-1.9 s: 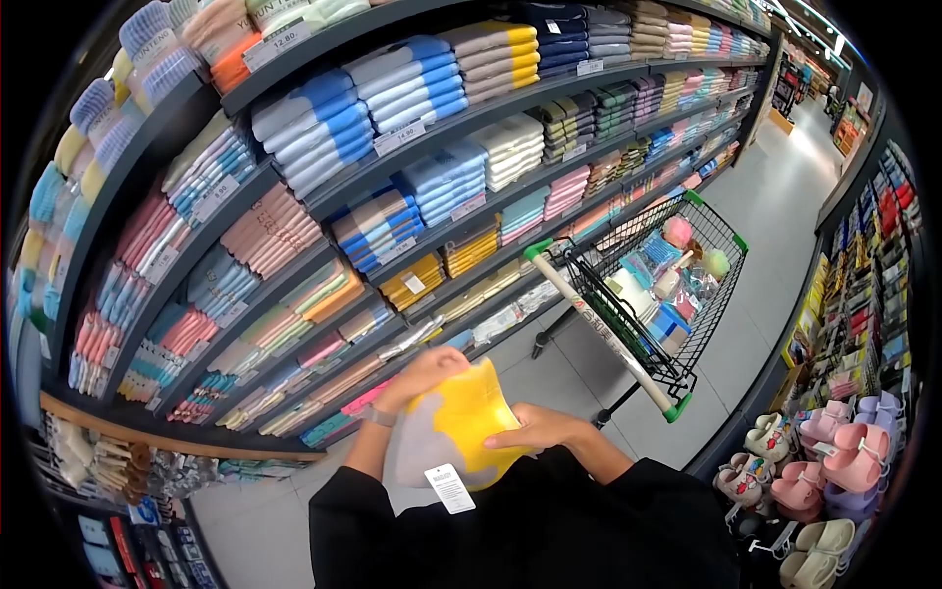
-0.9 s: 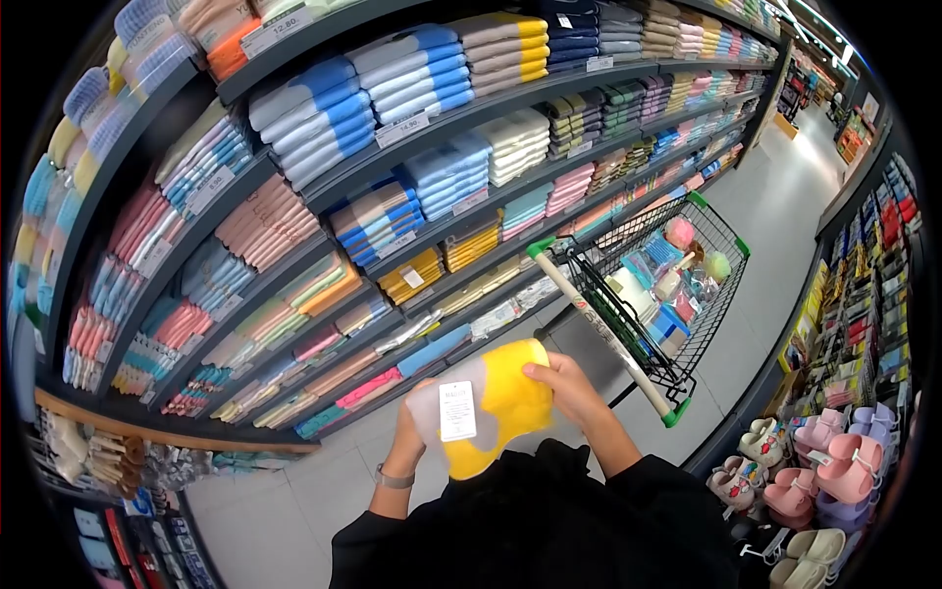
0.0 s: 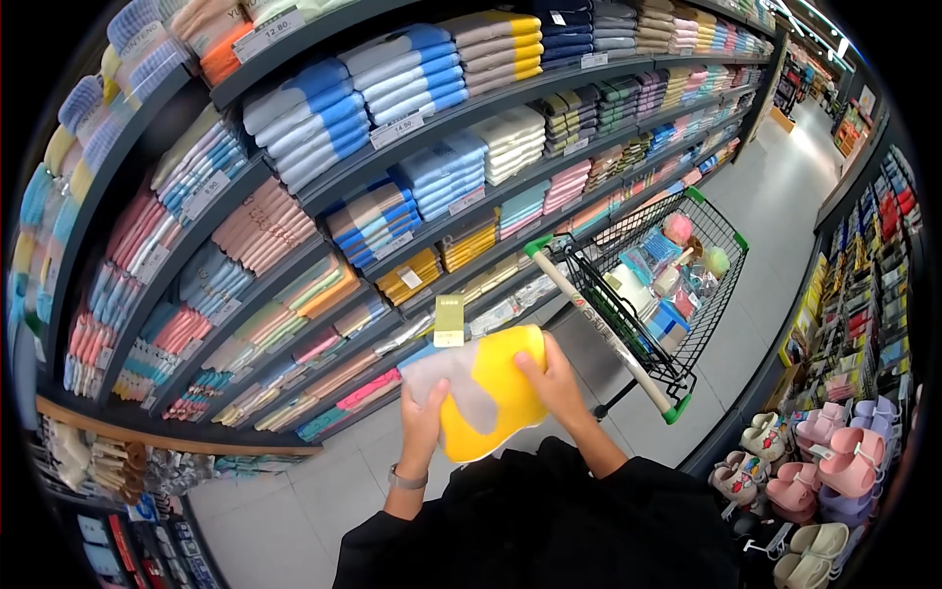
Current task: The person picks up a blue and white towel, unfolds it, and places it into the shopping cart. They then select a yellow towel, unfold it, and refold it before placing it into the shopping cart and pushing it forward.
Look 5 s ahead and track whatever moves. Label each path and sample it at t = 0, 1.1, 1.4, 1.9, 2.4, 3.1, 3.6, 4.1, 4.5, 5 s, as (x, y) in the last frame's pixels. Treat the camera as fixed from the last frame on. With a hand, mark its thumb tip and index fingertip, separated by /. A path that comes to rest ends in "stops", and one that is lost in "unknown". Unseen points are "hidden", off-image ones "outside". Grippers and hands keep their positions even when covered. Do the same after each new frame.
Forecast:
yellow and grey towel: (477, 392) (505, 394) (512, 393) (565, 401) (614, 380) (548, 310) (578, 325) (654, 321) (686, 267) (664, 246)
left hand: (442, 383)/(432, 363) (467, 421)/(457, 399) (459, 403)/(449, 383) (513, 409)/(511, 397) (559, 393)/(561, 391) (505, 335)/(513, 311) (531, 332)/(545, 304) (627, 318)/(623, 299) (656, 259)/(651, 246) (657, 240)/(653, 234)
right hand: (520, 354)/(519, 347) (542, 374)/(528, 364) (546, 398)/(538, 377) (597, 422)/(592, 396) (593, 435)/(593, 400) (601, 324)/(589, 312) (623, 335)/(599, 330) (661, 338)/(656, 325) (703, 351)/(704, 338) (686, 387)/(696, 391)

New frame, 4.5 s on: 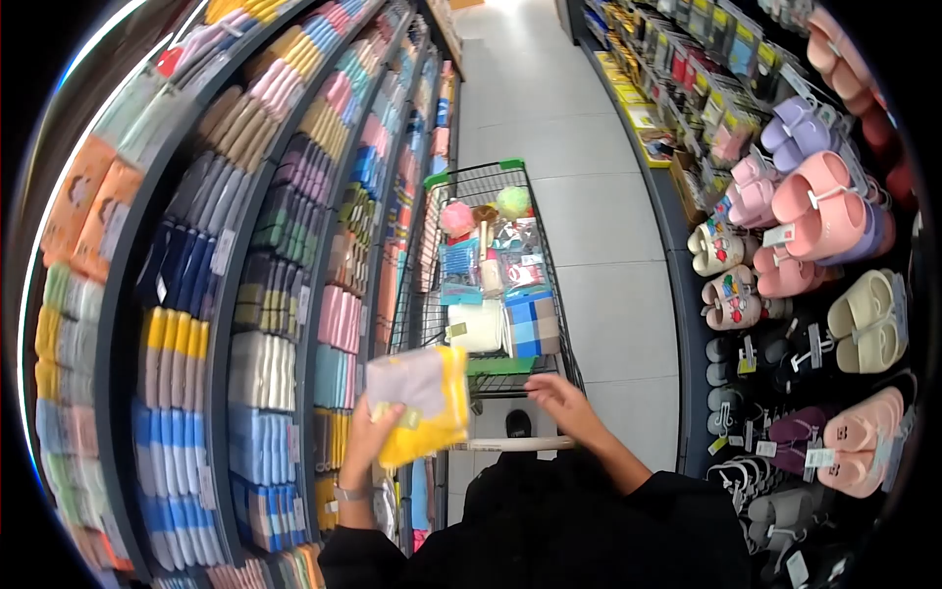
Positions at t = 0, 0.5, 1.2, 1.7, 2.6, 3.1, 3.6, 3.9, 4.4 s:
yellow and grey towel: (419, 403) (434, 307) (474, 327) (472, 330) (464, 325) stops
black and green shopping cart: (490, 294) (496, 301) (505, 313) (506, 315) (503, 306) (492, 295) (483, 309) (482, 307) (490, 302)
left hand: (401, 408)/(392, 389) (426, 302)/(421, 298) (455, 327)/(455, 330) (452, 337)/(452, 337) (446, 349)/(447, 355) (429, 402)/(440, 407) (498, 422)/(493, 428) (494, 422)/(490, 426) (486, 426)/(483, 431)
right hand: (538, 398)/(531, 381) (572, 405)/(588, 389) (577, 407)/(585, 405) (578, 409)/(585, 409) (578, 406)/(581, 406) (577, 402)/(581, 384) (512, 456)/(509, 438) (504, 452)/(502, 435) (498, 445)/(501, 439)

